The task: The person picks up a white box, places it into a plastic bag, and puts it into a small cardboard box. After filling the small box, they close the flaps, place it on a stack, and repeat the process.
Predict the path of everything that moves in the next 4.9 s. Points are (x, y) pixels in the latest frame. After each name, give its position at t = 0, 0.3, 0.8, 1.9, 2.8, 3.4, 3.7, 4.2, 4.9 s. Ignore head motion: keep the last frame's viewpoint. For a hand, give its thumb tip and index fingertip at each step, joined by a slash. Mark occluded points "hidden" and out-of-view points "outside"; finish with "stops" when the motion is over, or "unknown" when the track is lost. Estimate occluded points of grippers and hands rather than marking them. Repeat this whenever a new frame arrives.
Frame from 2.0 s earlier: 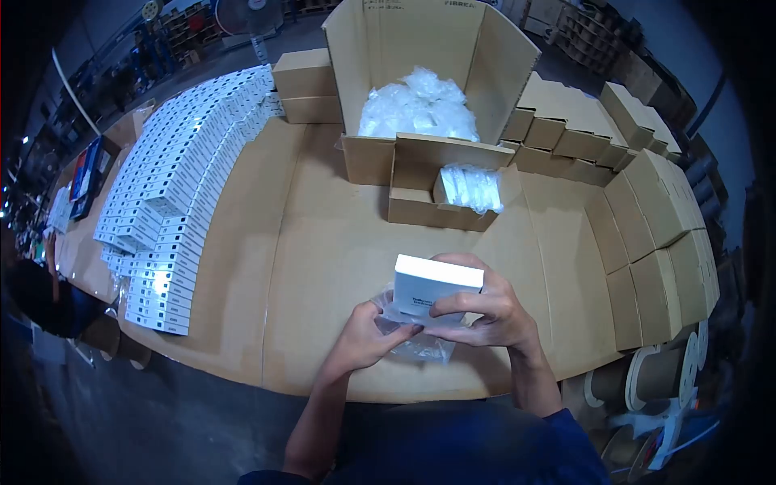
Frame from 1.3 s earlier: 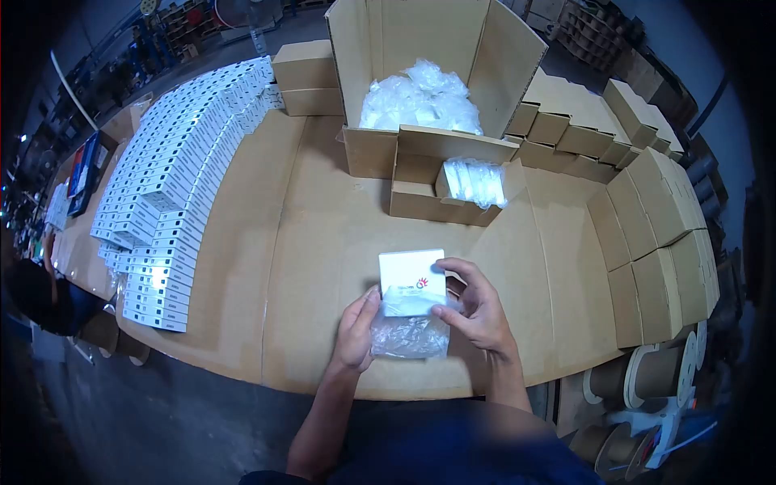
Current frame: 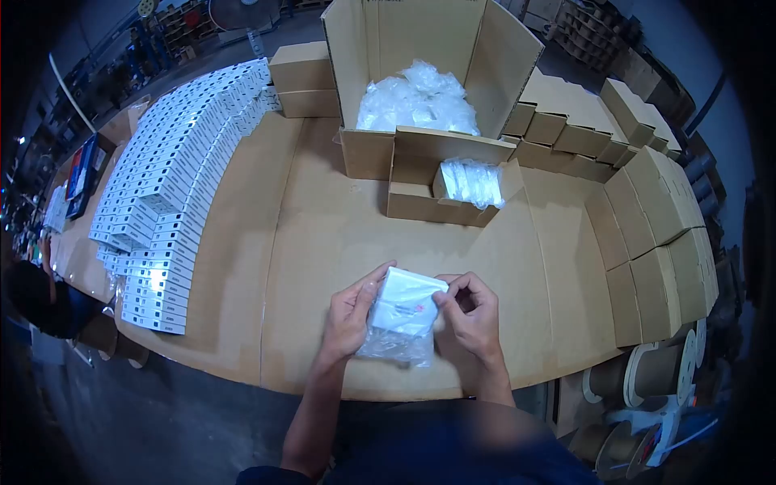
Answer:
small white product box: (407, 303) (408, 304) (416, 320) (411, 329) (410, 328) (409, 310) (404, 305) (417, 294) (410, 300)
clear plastic bag: (401, 319) (402, 322) (411, 327) (411, 325) (409, 324) (405, 307) (404, 303) (416, 289) (410, 297)
left hand: (374, 281)/(391, 264) (374, 299)/(392, 285) (384, 299)/(399, 298) (397, 314)/(399, 309) (411, 310)/(410, 300) (410, 277)/(406, 275) (419, 279)/(417, 274) (402, 286)/(406, 272) (373, 280)/(382, 277)
right hand: (436, 300)/(447, 299) (441, 294)/(452, 297) (440, 314)/(461, 315) (437, 340)/(461, 343) (436, 340)/(453, 342) (432, 317)/(447, 310) (426, 300)/(432, 297) (444, 277)/(451, 281) (424, 313)/(420, 287)

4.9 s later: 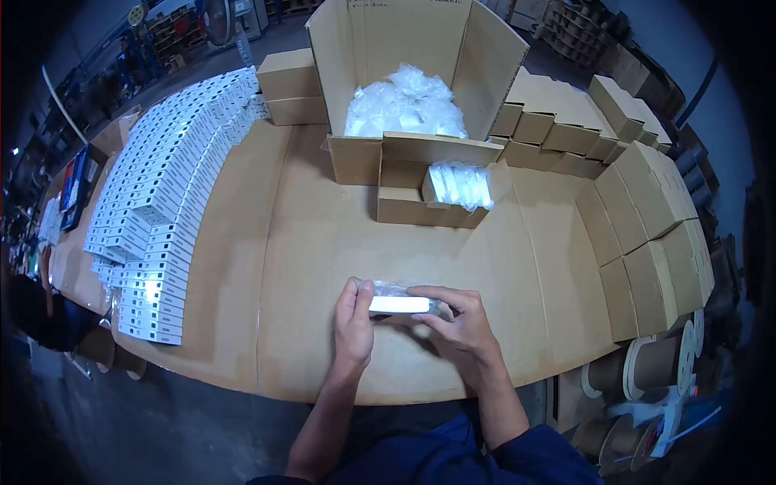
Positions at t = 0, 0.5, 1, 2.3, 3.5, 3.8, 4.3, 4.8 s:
small white product box: (401, 304) (400, 299) (426, 174) (426, 183) stops
clear plastic bag: (401, 301) (400, 301) (427, 174) (426, 183) stops
small white product box: hidden hidden hidden hidden (146, 225) (205, 185) (450, 74) (462, 83)
left hand: (365, 285)/(374, 282) (385, 310)/(386, 290) (374, 243)/(378, 195) (293, 266)/(279, 217) (147, 240)/(140, 223) (207, 224)/(205, 201) (375, 98)/(402, 95) (399, 71)/(396, 65)
right hand: (416, 317)/(411, 291) (419, 309)/(417, 290) (443, 198)/(451, 194) (396, 191)/(400, 163) (169, 195)/(148, 165) (216, 181)/(215, 164) (452, 88)/(439, 80) (443, 98)/(447, 82)

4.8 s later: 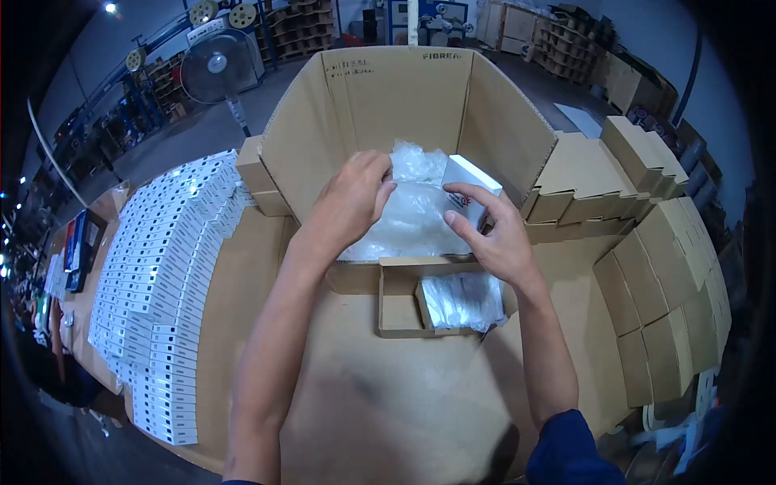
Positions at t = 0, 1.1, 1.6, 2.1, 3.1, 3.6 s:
small white product box: (472, 194) (394, 459) (408, 448) (400, 437) (409, 434) (430, 429)
clear plastic bag: (410, 209) (363, 480) (359, 467) (353, 470) (349, 447) (373, 449)
left hand: (391, 181)/(387, 173) (349, 478)/(331, 474) (325, 464)/(340, 466) (346, 484)/(331, 483) (364, 478)/(324, 429) (385, 468)/(360, 447)
right hand: (448, 221)/(452, 192) (403, 464)/(396, 467) (385, 478)/(392, 457) (380, 459)/(385, 454) (390, 460)/(391, 453) (442, 448)/(469, 411)

